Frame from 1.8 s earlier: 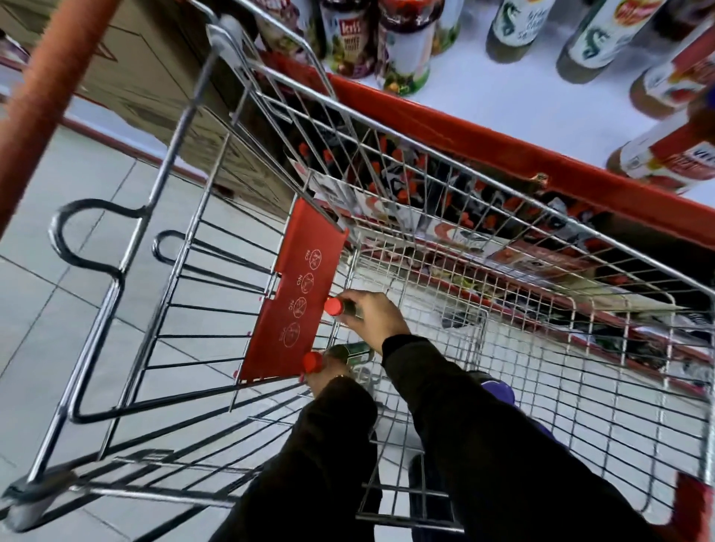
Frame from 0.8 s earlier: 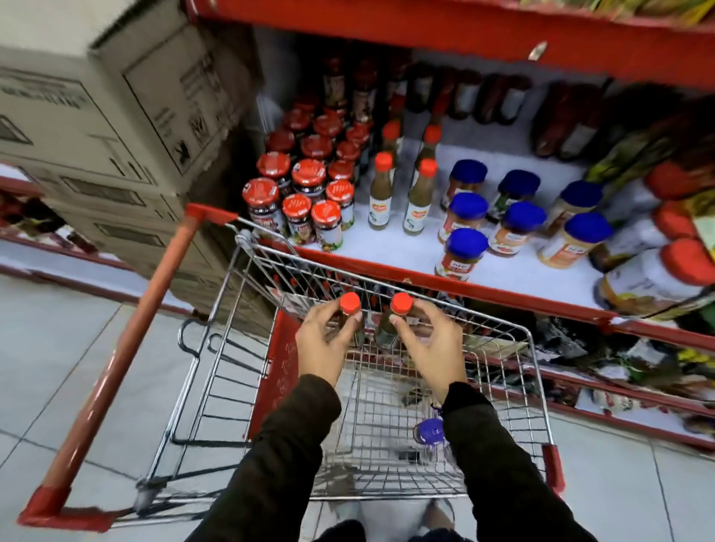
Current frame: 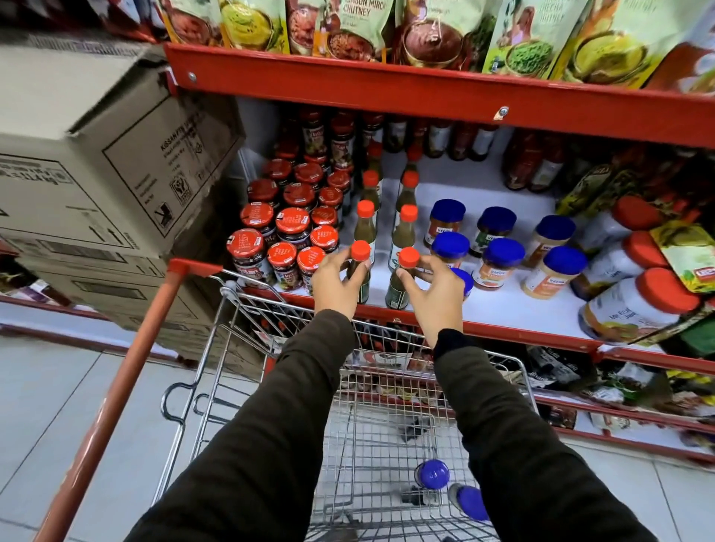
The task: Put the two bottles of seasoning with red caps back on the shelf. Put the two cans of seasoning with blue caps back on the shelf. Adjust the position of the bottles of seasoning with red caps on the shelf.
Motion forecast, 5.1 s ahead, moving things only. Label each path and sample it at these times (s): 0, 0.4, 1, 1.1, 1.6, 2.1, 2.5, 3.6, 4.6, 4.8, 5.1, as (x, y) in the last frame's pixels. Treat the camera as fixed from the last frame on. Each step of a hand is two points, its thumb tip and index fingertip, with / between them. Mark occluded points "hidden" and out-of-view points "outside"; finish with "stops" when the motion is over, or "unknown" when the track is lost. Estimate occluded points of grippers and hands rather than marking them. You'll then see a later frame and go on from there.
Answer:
blue-capped jar with green label: (431, 475) (431, 475) (431, 475) (431, 475) (436, 474) (435, 465) (446, 432) (515, 290) (503, 295) stops
blue-capped jar with orange label: (469, 502) (469, 502) (469, 502) (469, 502) (466, 496) (472, 480) (506, 441) (570, 306) stops
left hand: (366, 262)/(357, 251) (365, 275)/(348, 256) (409, 423)/(391, 390) (414, 445)/(395, 410) (437, 491)/(426, 456) (439, 482)/(428, 454) (460, 451)/(439, 417) (527, 308)/(509, 279) (531, 311)/(516, 273) (493, 294)/(486, 260) (409, 267)/(392, 235)
right hand: (400, 272)/(410, 262) (404, 288)/(420, 261) (453, 436)/(466, 405) (460, 463)/(474, 433) (465, 515)/(462, 488) (476, 500)/(475, 471) (494, 457)/(502, 426) (569, 315)/(583, 287) (549, 319)/(571, 281) (511, 304)/(532, 265) (451, 282)/(467, 243)

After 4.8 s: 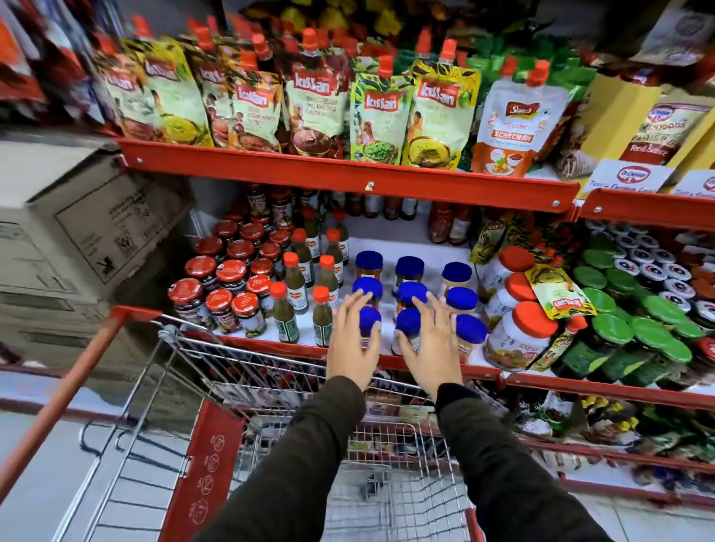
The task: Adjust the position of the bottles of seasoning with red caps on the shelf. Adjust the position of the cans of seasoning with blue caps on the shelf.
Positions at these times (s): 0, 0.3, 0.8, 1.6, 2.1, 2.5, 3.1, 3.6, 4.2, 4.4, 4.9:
left hand: (377, 322)/(371, 295) (309, 302)/(296, 278) (283, 301)/(275, 280) (280, 304)/(274, 283) (281, 305)/(273, 292) (276, 308)/(273, 292) (284, 307)/(273, 296) (318, 331)/(297, 309) (400, 321)/(408, 326) (398, 318)/(406, 323) (404, 345)/(407, 353)
right hand: (400, 332)/(416, 300) (348, 315)/(362, 283) (308, 306)/(321, 291) (308, 307)/(319, 295) (316, 311)/(313, 293) (312, 308)/(316, 294) (314, 309)/(319, 291) (394, 316)/(403, 305) (440, 310)/(422, 308) (441, 317)/(423, 311) (474, 349)/(452, 348)

